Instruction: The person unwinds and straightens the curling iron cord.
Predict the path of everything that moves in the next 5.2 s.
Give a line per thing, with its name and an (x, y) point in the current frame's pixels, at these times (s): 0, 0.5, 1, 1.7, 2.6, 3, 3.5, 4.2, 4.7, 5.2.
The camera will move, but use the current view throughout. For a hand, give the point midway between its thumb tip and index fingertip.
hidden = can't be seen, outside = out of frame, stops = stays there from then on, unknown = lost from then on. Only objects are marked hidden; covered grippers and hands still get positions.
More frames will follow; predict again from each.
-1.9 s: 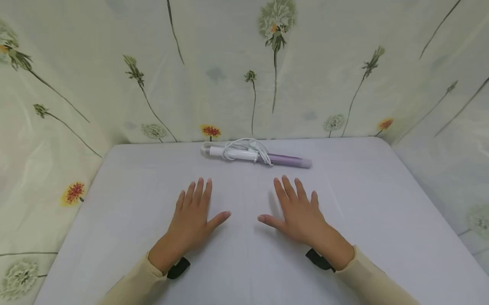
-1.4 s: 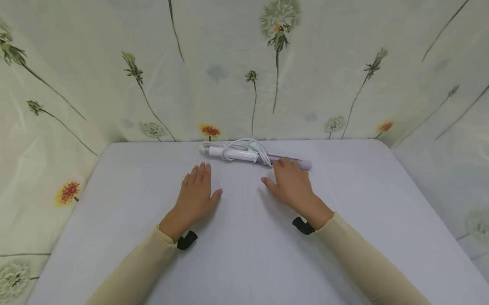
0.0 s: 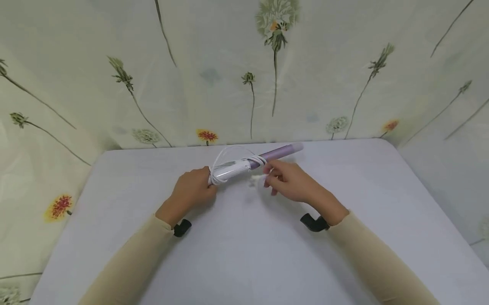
purple and white curling iron with cord: (248, 164) (256, 182) (241, 180) (250, 180) (266, 230) (247, 205) (249, 211) (271, 244) (258, 225) (229, 192)
left hand: (221, 183) (215, 200) (206, 201) (219, 204) (227, 236) (214, 221) (216, 227) (223, 239) (213, 225) (192, 213)
right hand: (276, 175) (317, 163) (341, 189) (297, 217) (306, 170) (355, 202) (315, 214) (320, 175) (337, 237) (363, 254)

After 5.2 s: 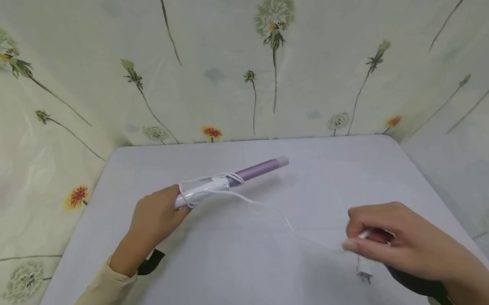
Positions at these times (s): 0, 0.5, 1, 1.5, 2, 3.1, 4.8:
purple and white curling iron with cord: (229, 180) (208, 158) (218, 162) (234, 166) (246, 186) (242, 189) (202, 151)
left hand: (196, 203) (184, 191) (192, 194) (203, 198) (211, 205) (208, 207) (188, 187)
right hand: (352, 237) (359, 204) (301, 211) (246, 226) (298, 153) (317, 193) (322, 198)

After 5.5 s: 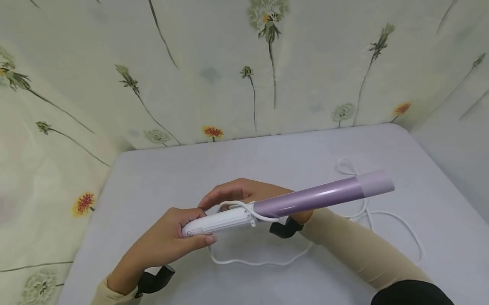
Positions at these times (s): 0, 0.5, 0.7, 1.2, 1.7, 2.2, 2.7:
purple and white curling iron with cord: (264, 211) (258, 207) (243, 197) (234, 187) (197, 157) (211, 168) (216, 168)
left hand: (222, 232) (218, 231) (210, 226) (208, 217) (187, 196) (199, 192) (197, 187)
right hand: (225, 208) (274, 165) (309, 148) (339, 180) (314, 217) (310, 217) (311, 208)

